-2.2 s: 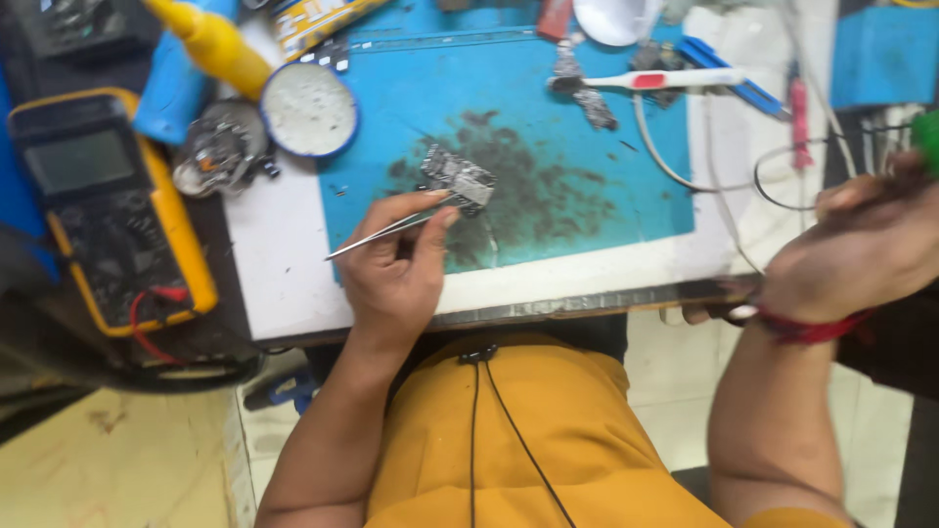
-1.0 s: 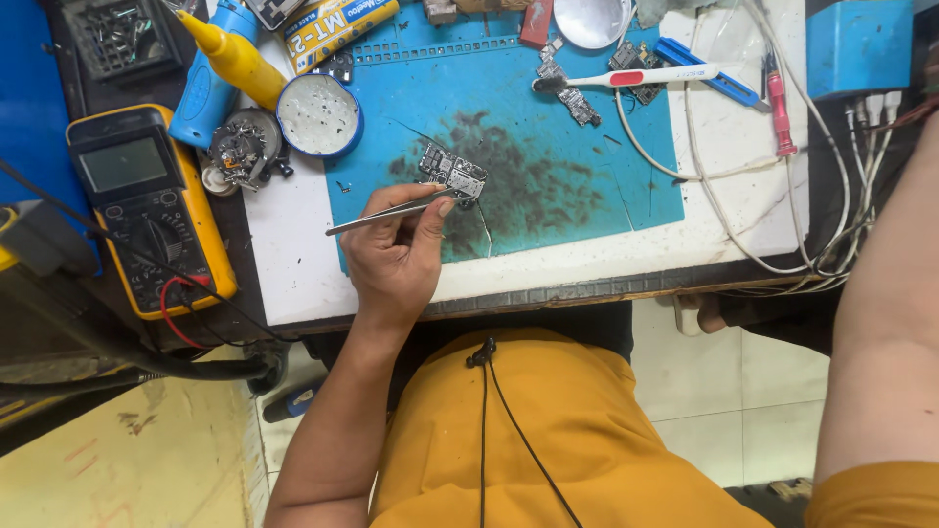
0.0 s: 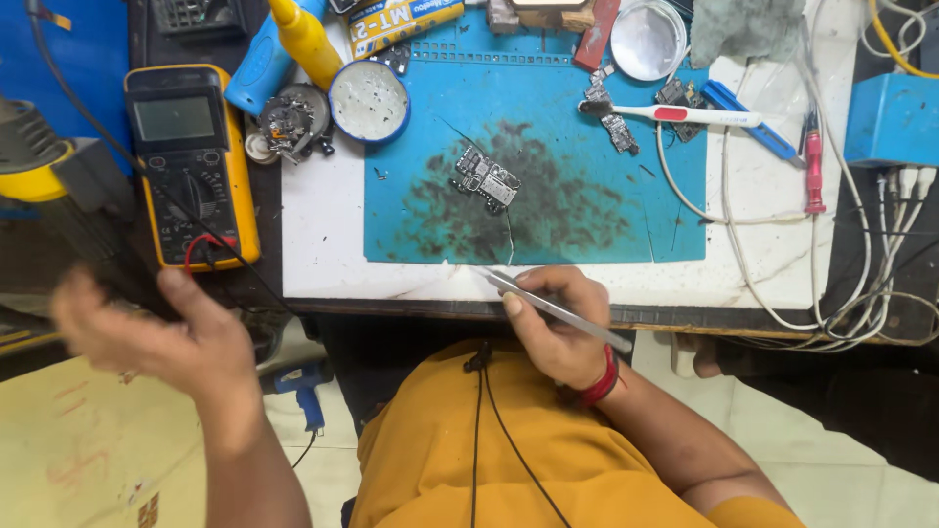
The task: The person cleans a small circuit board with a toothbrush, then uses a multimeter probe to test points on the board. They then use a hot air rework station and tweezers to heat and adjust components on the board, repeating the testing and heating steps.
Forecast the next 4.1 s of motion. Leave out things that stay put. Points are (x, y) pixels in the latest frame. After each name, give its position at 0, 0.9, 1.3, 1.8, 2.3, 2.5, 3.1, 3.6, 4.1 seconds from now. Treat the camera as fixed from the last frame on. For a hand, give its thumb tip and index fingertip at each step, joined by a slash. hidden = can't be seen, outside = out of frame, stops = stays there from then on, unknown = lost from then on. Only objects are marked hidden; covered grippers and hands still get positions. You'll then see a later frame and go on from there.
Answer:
metal tweezers: (558, 311) (470, 281) (436, 315) (638, 192) (587, 201) (588, 201) (586, 204) (577, 211) (577, 211)
black and yellow hot air gun: (81, 220) (463, 261) (421, 270) (319, 72) (325, 61) (330, 69) (332, 74) (344, 67) (348, 73)
left hand: (178, 276)/(97, 284) (442, 380)/(422, 355) (406, 341)/(350, 258) outside/(337, 43) (359, 1)/(356, 50) (358, 5)/(356, 56) (352, 5)/(350, 59) outside/(364, 59) (350, 8)/(366, 57)
right hand: (513, 299)/(521, 286) (457, 290)/(436, 270) (423, 328)/(413, 294) (600, 185)/(611, 153) (557, 192)/(563, 173) (557, 193)/(563, 173) (556, 194)/(561, 175) (548, 205)/(549, 185) (545, 208)/(547, 188)

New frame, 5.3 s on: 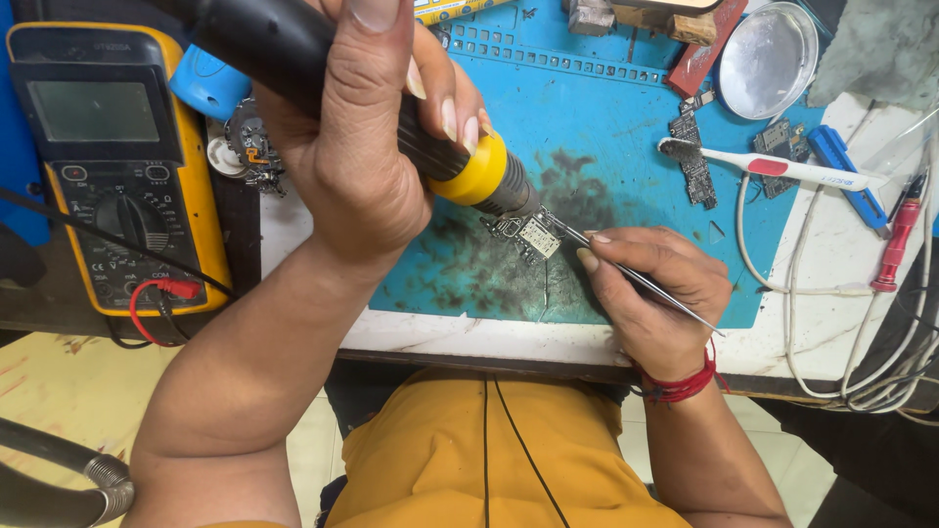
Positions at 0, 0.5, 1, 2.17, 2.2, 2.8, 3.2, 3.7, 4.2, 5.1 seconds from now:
metal tweezers: (634, 274) (633, 272) (632, 272) (648, 274) (648, 272) (650, 256) (634, 275) stops
black and yellow hot air gun: (359, 97) (363, 99) (366, 99) (379, 121) (380, 121) (395, 132) stops
left hand: outside/(392, 87) (385, 8)/(410, 78) (390, 6)/(408, 74) (399, 41)/(420, 102) (402, 46)/(420, 104) (443, 72)/(428, 126) (434, 73)/(427, 117) (433, 80)/(436, 119) stops
right hand: (591, 259)/(599, 241) (589, 258)/(597, 240) (590, 259)/(598, 241) (604, 253)/(627, 237) (605, 254)/(632, 239) (621, 242)/(650, 228) (608, 252)/(626, 263) (602, 258)/(619, 269) stops

